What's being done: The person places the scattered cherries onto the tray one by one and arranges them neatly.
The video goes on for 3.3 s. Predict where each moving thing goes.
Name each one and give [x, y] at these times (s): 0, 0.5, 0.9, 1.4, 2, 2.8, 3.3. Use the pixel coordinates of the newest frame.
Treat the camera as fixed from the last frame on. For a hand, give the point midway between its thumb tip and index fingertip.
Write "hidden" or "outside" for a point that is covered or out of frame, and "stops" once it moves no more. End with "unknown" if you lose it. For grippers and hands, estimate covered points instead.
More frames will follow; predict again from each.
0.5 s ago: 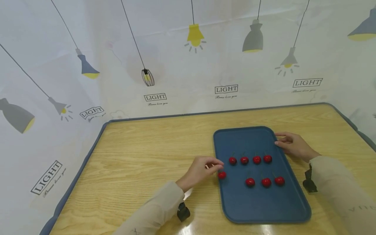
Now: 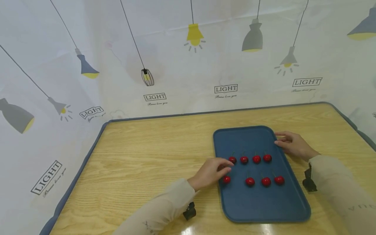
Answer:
red cherry with stem: [226, 180] [233, 183] [236, 185] [236, 182] stops

